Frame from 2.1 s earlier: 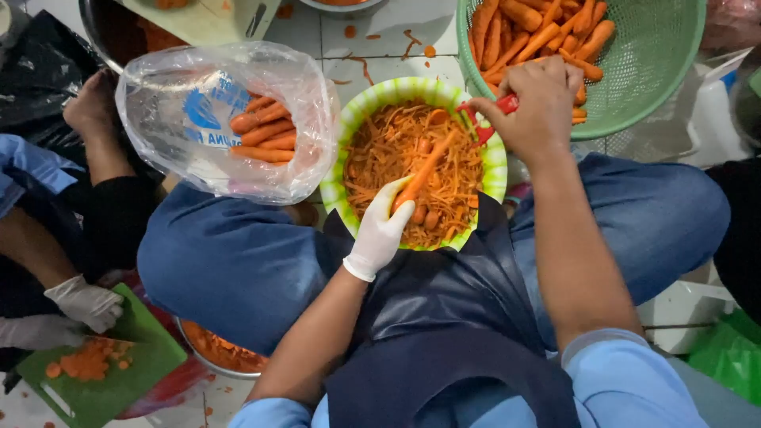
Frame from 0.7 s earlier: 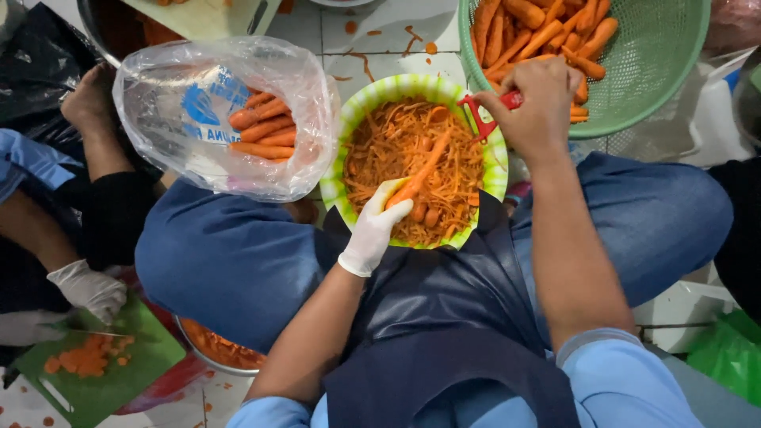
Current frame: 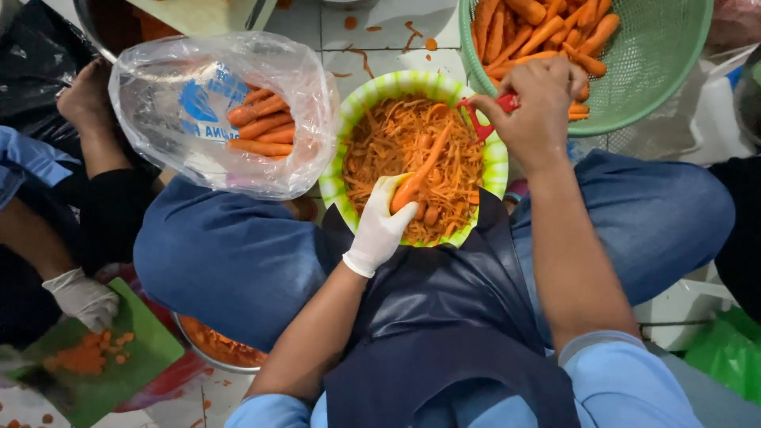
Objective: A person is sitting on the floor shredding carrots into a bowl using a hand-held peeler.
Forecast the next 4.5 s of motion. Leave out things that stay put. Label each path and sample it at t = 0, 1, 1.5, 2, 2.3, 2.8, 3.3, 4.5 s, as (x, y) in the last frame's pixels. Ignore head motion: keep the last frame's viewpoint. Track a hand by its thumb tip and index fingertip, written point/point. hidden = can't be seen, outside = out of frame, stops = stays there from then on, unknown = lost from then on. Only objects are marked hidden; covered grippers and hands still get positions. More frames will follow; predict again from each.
red hand-held peeler: (487, 112) (429, 154) (422, 173) (481, 115) (435, 193) (460, 180) (460, 180) (460, 116)
long whole carrot: (422, 170) (408, 175) (401, 189) (406, 161) (370, 165) (402, 158) (430, 178) (431, 160)
left hand: (413, 209)/(412, 178) (407, 197)/(404, 174) (403, 206)/(397, 180) (394, 194)/(392, 178) (395, 182)/(390, 167) (354, 171)/(352, 171) (426, 200)/(422, 187) (421, 186)/(425, 191)
right hand: (470, 98)/(503, 99) (406, 153)/(441, 136) (400, 174)/(431, 159) (477, 97)/(502, 107) (429, 157)/(424, 160) (444, 147)/(441, 137) (443, 177)/(447, 161) (440, 106)/(472, 92)

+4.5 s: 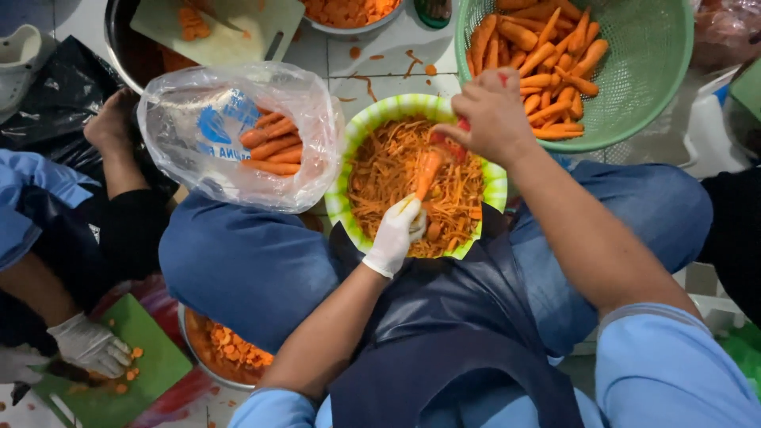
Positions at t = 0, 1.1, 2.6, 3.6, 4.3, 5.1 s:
red hand-held peeler: (452, 137) (443, 156) (423, 169) (450, 147) (426, 179) (454, 136)
long whole carrot: (426, 178) (425, 185) (413, 191) (420, 179) (411, 201) (422, 187)
right hand: (434, 128)/(464, 116) (420, 150)/(453, 130) (400, 168)/(438, 150) (432, 136)/(462, 130) (397, 180)/(430, 156) (434, 126)/(469, 114)

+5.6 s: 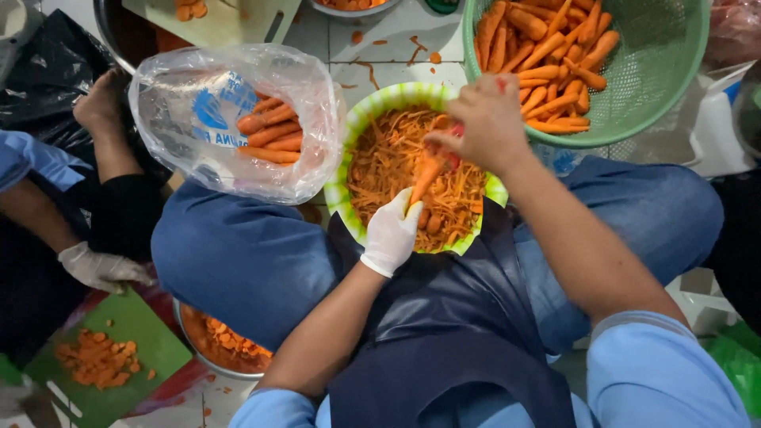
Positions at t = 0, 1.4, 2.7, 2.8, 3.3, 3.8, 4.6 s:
red hand-held peeler: (446, 145) (449, 143) (447, 130) (445, 139) (445, 156) (461, 134) (463, 123)
long whole carrot: (424, 181) (415, 179) (408, 178) (413, 177) (422, 181) (423, 180) (413, 180)
left hand: (421, 207)/(414, 191) (410, 207)/(410, 196) (411, 194)/(414, 195) (412, 193)/(417, 196) (420, 197)/(417, 189) (419, 200)/(417, 191) (409, 198)/(418, 190)
right hand: (424, 137)/(453, 114) (421, 137)/(459, 129) (424, 118)/(463, 111) (419, 134)/(458, 122) (419, 152)/(456, 131) (430, 127)/(473, 111) (441, 110)/(480, 107)

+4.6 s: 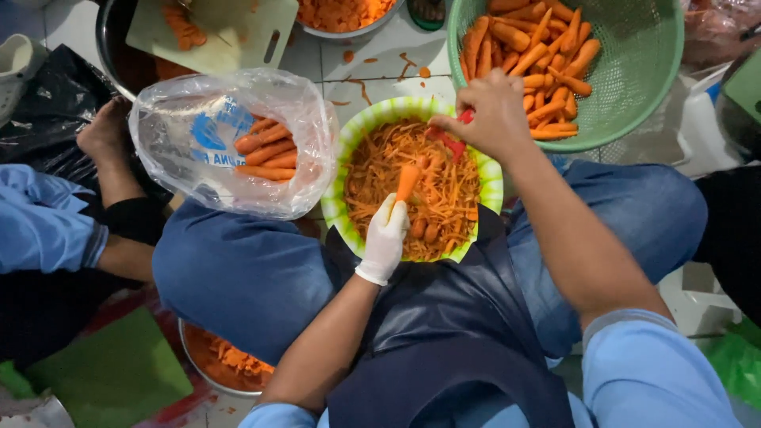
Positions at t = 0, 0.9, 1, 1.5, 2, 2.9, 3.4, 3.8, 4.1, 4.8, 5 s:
red hand-held peeler: (451, 134) (438, 143) (440, 143) (441, 138) (439, 154) (431, 156) (444, 147) (431, 167) (424, 181) (423, 180) (455, 147)
long whole carrot: (404, 189) (407, 195) (407, 195) (412, 198) (420, 193) (419, 192) (422, 194) (420, 197) (418, 205) (416, 208) (422, 197)
left hand: (400, 206)/(409, 198) (396, 202)/(418, 211) (395, 204)/(419, 213) (401, 207)/(421, 218) (421, 212)/(424, 209) (412, 210)/(421, 205) (414, 213)/(421, 205) (414, 213)/(424, 209) (414, 217)/(422, 209) (416, 220)/(406, 205) (416, 221)/(413, 208)
right hand: (430, 122)/(467, 119) (410, 135)/(444, 125) (412, 134)/(444, 134) (411, 137)/(450, 130) (421, 151)/(453, 143) (421, 146)/(459, 138) (430, 137)/(469, 124) (416, 164)/(455, 146) (413, 176)/(448, 164) (406, 182)/(442, 169) (434, 141)/(472, 131)

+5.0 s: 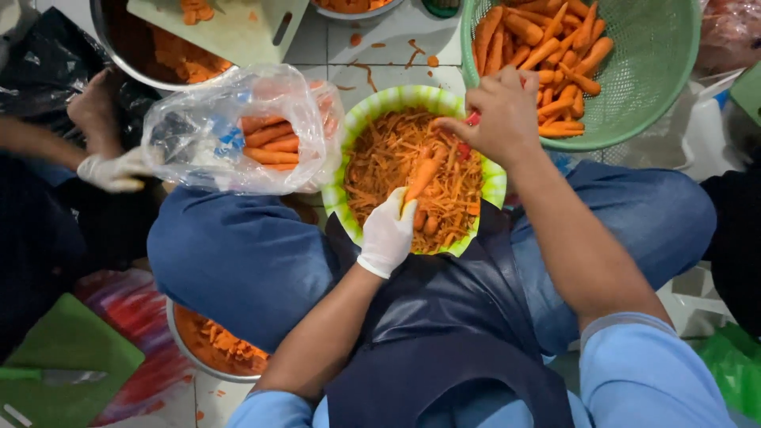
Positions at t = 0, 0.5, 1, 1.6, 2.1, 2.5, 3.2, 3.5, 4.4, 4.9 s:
red hand-held peeler: (464, 133) (465, 139) (403, 163) (467, 151) stops
long whole carrot: (420, 182) (417, 178) (465, 100) (489, 78) (489, 78) (489, 78) hidden hidden hidden hidden
bunch of peeled carrots: hidden hidden hidden (501, 53) (499, 73) (485, 83) (506, 83) (507, 73) (506, 36) (315, 66)
left hand: (414, 206)/(411, 193) (413, 201)/(412, 192) (461, 125)/(457, 113) (387, 138)/(393, 128) (499, 34)/(481, 37) (478, 67)/(451, 60) (497, 69)/(479, 46) (488, 75)/(467, 59) (493, 49)/(472, 42) (310, 120)/(269, 75)
right hand: (435, 123)/(474, 113) (450, 123)/(481, 120) (431, 170)/(433, 168) (555, 70)/(555, 66) (544, 116)/(539, 115) (500, 116)/(508, 125) (497, 95)/(515, 109) (491, 95)/(504, 97) (494, 67)/(514, 56) (353, 107)/(356, 66)

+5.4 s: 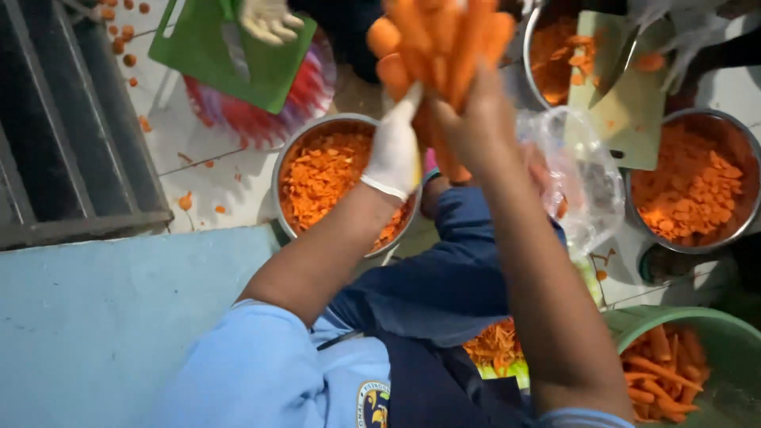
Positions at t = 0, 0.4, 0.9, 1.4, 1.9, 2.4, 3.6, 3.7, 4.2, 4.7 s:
bunch of peeled carrots: (440, 53) (351, 124) (350, 142) (379, 142) (383, 155) (383, 155) (362, 143) (359, 145) (346, 158) (342, 157)
left hand: (414, 88)/(419, 69) (346, 136)/(347, 144) (364, 151)/(353, 159) (403, 125)/(388, 112) (609, 326)/(642, 297) (561, 288)/(596, 297) (355, 166)/(360, 145) (351, 164)/(356, 151) (329, 191)/(338, 178) (345, 194)/(343, 168)
right hand: (441, 105)/(468, 64) (348, 150)/(366, 123) (365, 166)/(367, 154) (459, 189)/(459, 159) (619, 375)/(625, 376) (644, 378)/(653, 372) (593, 360)/(598, 354) stops

